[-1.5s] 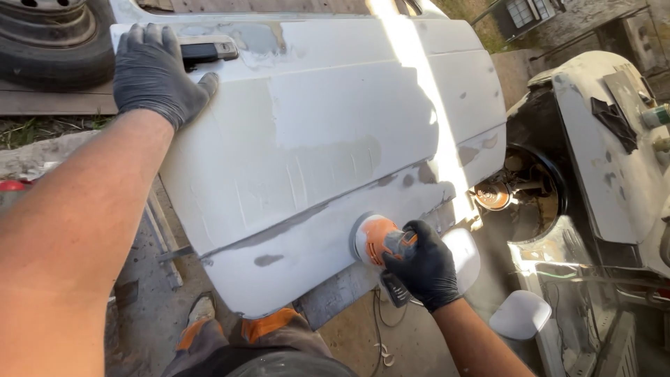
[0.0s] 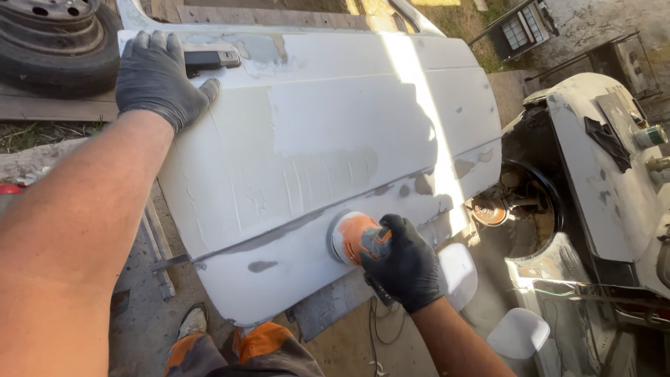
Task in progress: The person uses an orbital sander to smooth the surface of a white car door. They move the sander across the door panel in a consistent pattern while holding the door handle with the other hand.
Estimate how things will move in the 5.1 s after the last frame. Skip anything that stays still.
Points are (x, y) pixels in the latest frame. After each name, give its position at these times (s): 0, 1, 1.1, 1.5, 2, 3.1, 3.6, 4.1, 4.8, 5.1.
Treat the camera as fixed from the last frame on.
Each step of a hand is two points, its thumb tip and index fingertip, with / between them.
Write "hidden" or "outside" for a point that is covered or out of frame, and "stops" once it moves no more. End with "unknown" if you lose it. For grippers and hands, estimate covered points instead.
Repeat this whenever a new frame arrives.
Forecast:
orange and grey orbital sander: (362, 240) (366, 247) (379, 224) (375, 231) (369, 250) (375, 240) (380, 240) (372, 245) (376, 265) (365, 229)
right hand: (365, 252)/(383, 226) (367, 256)/(384, 245) (385, 223)/(400, 219) (380, 231)/(396, 231) (372, 258)/(388, 251) (380, 242)/(397, 240) (385, 243)/(399, 235) (374, 255)/(390, 241) (377, 280)/(396, 262) (369, 239)/(383, 223)

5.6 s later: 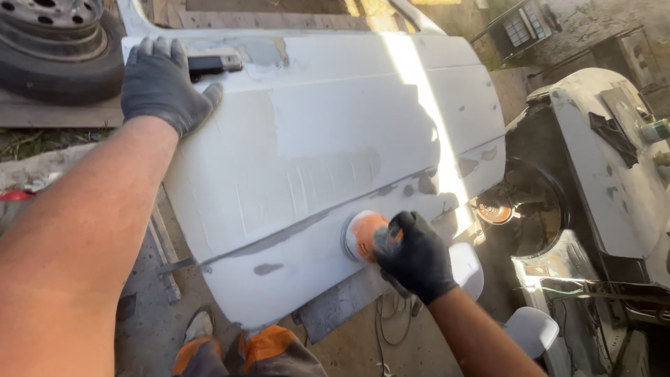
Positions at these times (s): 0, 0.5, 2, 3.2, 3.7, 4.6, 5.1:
orange and grey orbital sander: (375, 238) (386, 243) (405, 253) (407, 242) (398, 219) (394, 227) (407, 215)
left hand: (221, 87)/(174, 41) (217, 90)/(169, 45) (264, 127)/(240, 84) (297, 167)/(257, 135) (207, 89)/(139, 99) (205, 93)/(132, 58) (207, 93)/(132, 58)
right hand: (384, 239)/(397, 235) (393, 254)/(405, 241) (410, 252)/(422, 247) (411, 258)/(416, 235) (407, 233)/(414, 216) (395, 238)/(413, 222) (416, 210)/(434, 213)

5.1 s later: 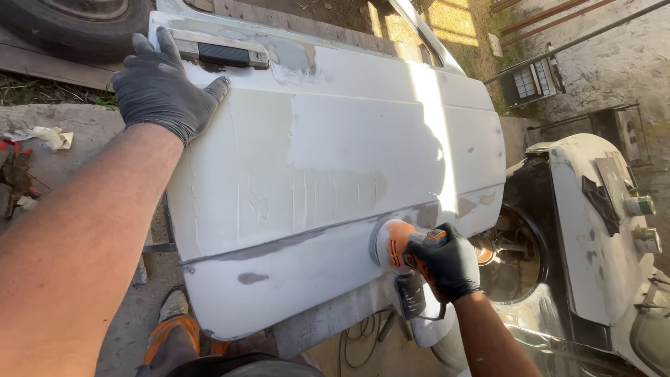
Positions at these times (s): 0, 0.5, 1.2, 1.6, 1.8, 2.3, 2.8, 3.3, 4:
orange and grey orbital sander: (405, 246) (375, 252) (380, 253) (384, 252) (391, 248) (395, 248) (394, 259) (401, 240) (375, 292)
right hand: (415, 243)/(433, 250) (377, 259)/(397, 253) (380, 256)/(399, 255) (388, 254)/(406, 248) (394, 247)/(415, 246) (398, 248)/(411, 245) (394, 277)/(415, 258) (409, 251)/(427, 237) (386, 310)/(398, 301)

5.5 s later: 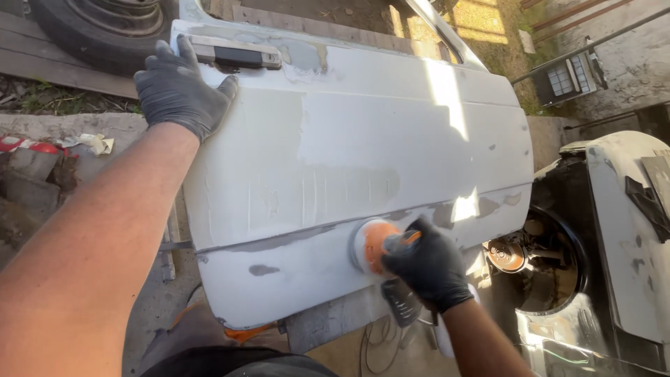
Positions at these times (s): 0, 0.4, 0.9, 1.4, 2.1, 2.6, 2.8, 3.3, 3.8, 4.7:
orange and grey orbital sander: (384, 247) (395, 243) (364, 242) (312, 261) (330, 255) (273, 275) (327, 258) (284, 271) (267, 277) (304, 265)
left hand: (235, 78)/(178, 36) (243, 88)/(203, 32) (241, 88)/(202, 38) (243, 91)/(203, 40) (245, 91)/(205, 41) (243, 92)/(203, 42) (244, 93)/(202, 41) (240, 90)/(202, 41) (242, 93)/(204, 43) (235, 93)/(195, 41)
right hand: (387, 248)/(408, 242) (402, 248)/(416, 243) (370, 238)/(387, 246) (312, 272)/(338, 265) (331, 257)/(353, 257) (273, 291)/(303, 277) (327, 263)/(350, 261) (284, 286)/(317, 265) (266, 290)/(298, 276) (307, 268)/(332, 266)

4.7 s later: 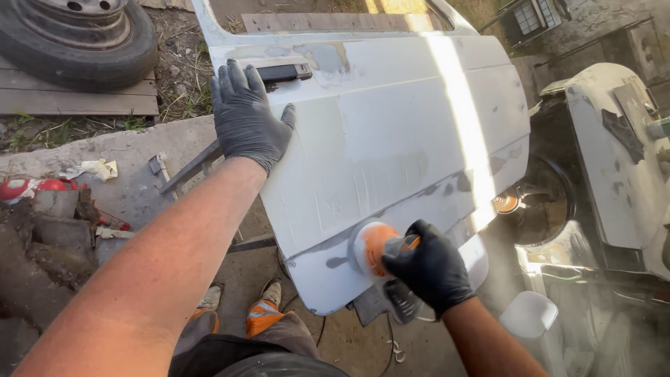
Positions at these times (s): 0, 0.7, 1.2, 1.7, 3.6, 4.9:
orange and grey orbital sander: (385, 251) (371, 262) (408, 241) (373, 268) (400, 278) (407, 283)
left hand: (291, 107)/(248, 64) (296, 108)/(254, 64) (297, 109)/(257, 65) (296, 107)/(256, 65) (373, 314)/(369, 266) (364, 154)/(341, 97)
right hand: (390, 253)/(409, 249) (380, 273)/(395, 259) (411, 253)/(431, 235) (384, 273)/(394, 265) (421, 304)/(418, 270) (417, 304)/(429, 281)

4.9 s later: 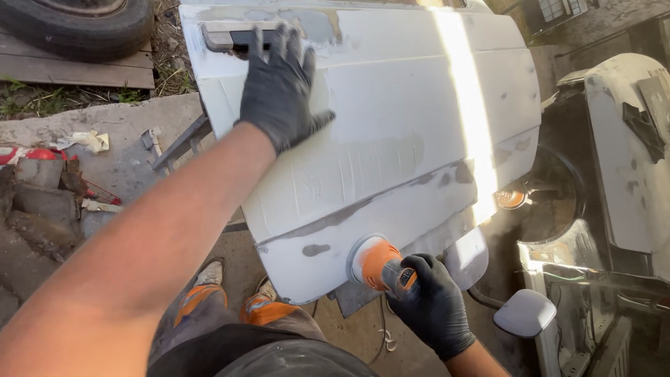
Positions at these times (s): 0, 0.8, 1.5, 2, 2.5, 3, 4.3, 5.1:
orange and grey orbital sander: (383, 267) (375, 248) (395, 243) (406, 241) (415, 246) (420, 254) (391, 242) (388, 256)
left hand: (337, 124)/(312, 61) (319, 90)/(282, 26) stops
right hand: (392, 289)/(406, 265) (384, 273)/(395, 250) (401, 269)/(412, 243) (406, 266)/(423, 241) (414, 270)/(432, 247) (416, 272)/(438, 251) (403, 260)/(412, 235) (402, 280)/(410, 255)

